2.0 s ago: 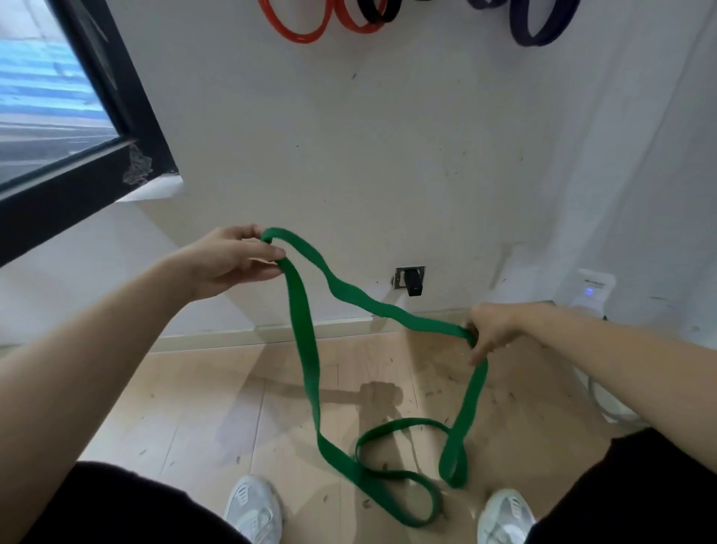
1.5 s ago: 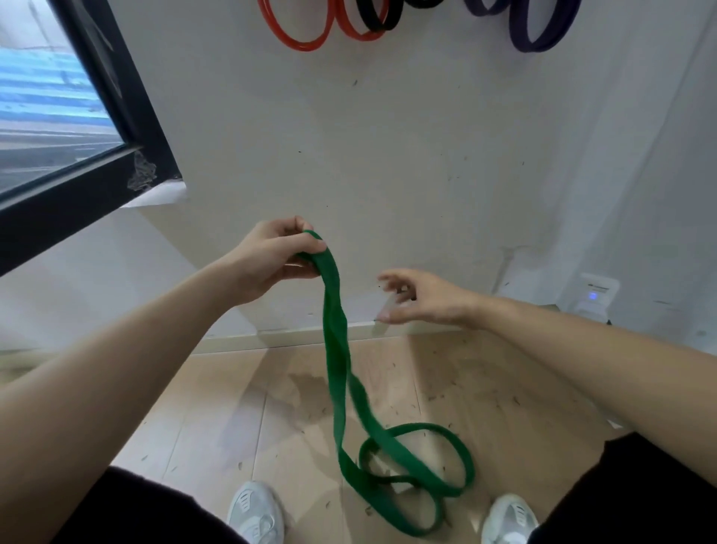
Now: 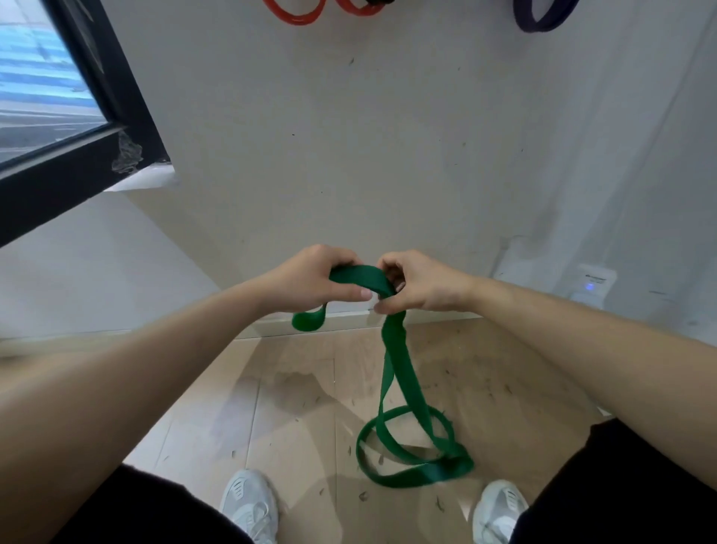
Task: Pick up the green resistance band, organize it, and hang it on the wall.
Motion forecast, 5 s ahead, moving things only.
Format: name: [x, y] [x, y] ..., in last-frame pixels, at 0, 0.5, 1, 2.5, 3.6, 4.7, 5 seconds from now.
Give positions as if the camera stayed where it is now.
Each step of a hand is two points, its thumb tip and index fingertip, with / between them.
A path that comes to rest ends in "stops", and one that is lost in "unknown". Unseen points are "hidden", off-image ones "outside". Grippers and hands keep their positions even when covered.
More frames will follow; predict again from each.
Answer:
green resistance band: [395, 342] [373, 324] [361, 295] [381, 273] [371, 254] [351, 218] [362, 229]
left hand: [371, 291]/[364, 284] [302, 212]/[309, 211] [306, 193]/[312, 192] [384, 292]/[370, 285] [352, 288]/[343, 277] [327, 221]/[319, 221] [338, 260]/[339, 249]
right hand: [375, 308]/[377, 289] [358, 319]/[355, 309] [337, 308]/[336, 279] [381, 289]/[371, 259] [391, 268]/[390, 254] [404, 283]/[399, 263] [413, 258]/[403, 234]

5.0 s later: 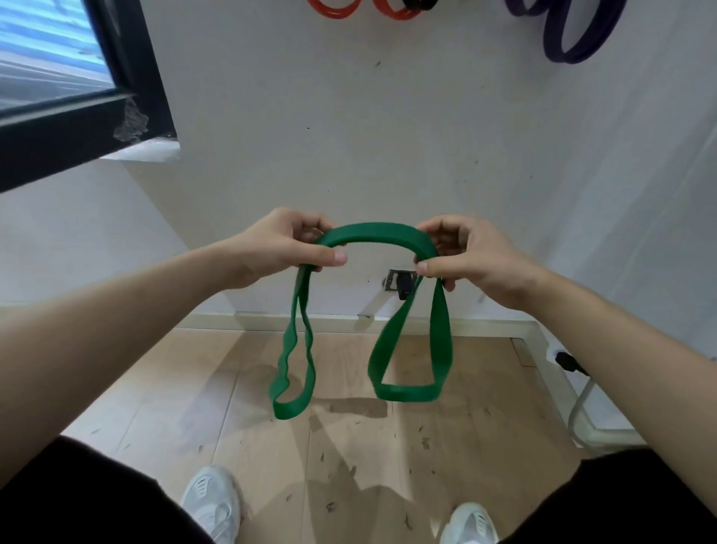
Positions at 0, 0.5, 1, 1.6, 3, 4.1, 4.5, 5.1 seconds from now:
green resistance band: [372, 232] [373, 273] [372, 227] [388, 262] [377, 253] [379, 260] [385, 265] [372, 211]
left hand: [345, 260]/[345, 249] [391, 293]/[381, 281] [380, 240]/[367, 235] [398, 294]/[390, 278] [357, 286]/[354, 269] [373, 288]/[373, 270] [410, 289]/[407, 270] [388, 223]/[382, 218]
right hand: [419, 268]/[412, 242] [389, 305]/[384, 274] [393, 319]/[395, 307] [400, 280]/[398, 260] [425, 283]/[417, 258] [425, 303]/[417, 290] [408, 311]/[404, 290] [423, 331]/[401, 310]

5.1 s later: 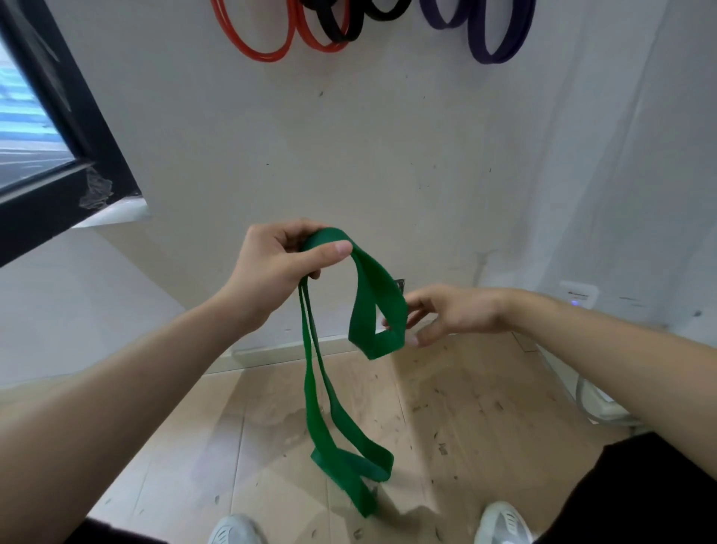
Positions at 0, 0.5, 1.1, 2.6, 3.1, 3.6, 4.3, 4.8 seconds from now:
green resistance band: [330, 238] [306, 235] [308, 239] [352, 267] [371, 264] [359, 231] [358, 244] [389, 191]
left hand: [347, 246]/[342, 241] [304, 238]/[298, 239] [311, 247]/[301, 248] [359, 309]/[355, 283] [358, 331]/[362, 306] [333, 265]/[341, 239] [351, 307]/[354, 277] [355, 278]/[352, 259]
right hand: [408, 341]/[383, 324] [412, 321]/[401, 306] [423, 265]/[422, 254] [363, 276]/[356, 266] [448, 165]/[439, 171] [435, 289]/[437, 279] [365, 263]/[359, 249] [426, 234]/[425, 221]

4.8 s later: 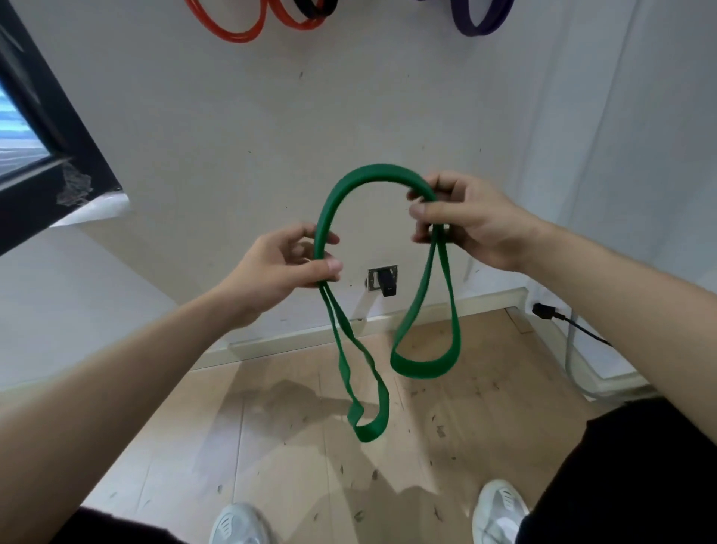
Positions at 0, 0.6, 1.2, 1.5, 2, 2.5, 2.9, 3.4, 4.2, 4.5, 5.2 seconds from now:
green resistance band: [370, 174] [355, 232] [354, 304] [366, 281] [391, 261] [358, 235] [354, 269] [356, 220] outside outside outside
left hand: [338, 266]/[336, 246] [362, 249]/[363, 233] [368, 277]/[362, 244] [400, 318]/[387, 279] [396, 311]/[382, 288] [362, 262]/[361, 246] [372, 290]/[373, 273] [364, 280]/[362, 258] outside outside outside
right hand: [410, 217]/[409, 204] [378, 260]/[369, 233] [370, 243]/[351, 226] [401, 196]/[385, 180] [490, 145]/[480, 130] [472, 253]/[466, 236] [372, 292]/[361, 235] [378, 221]/[367, 202] [512, 10]/outside outside outside

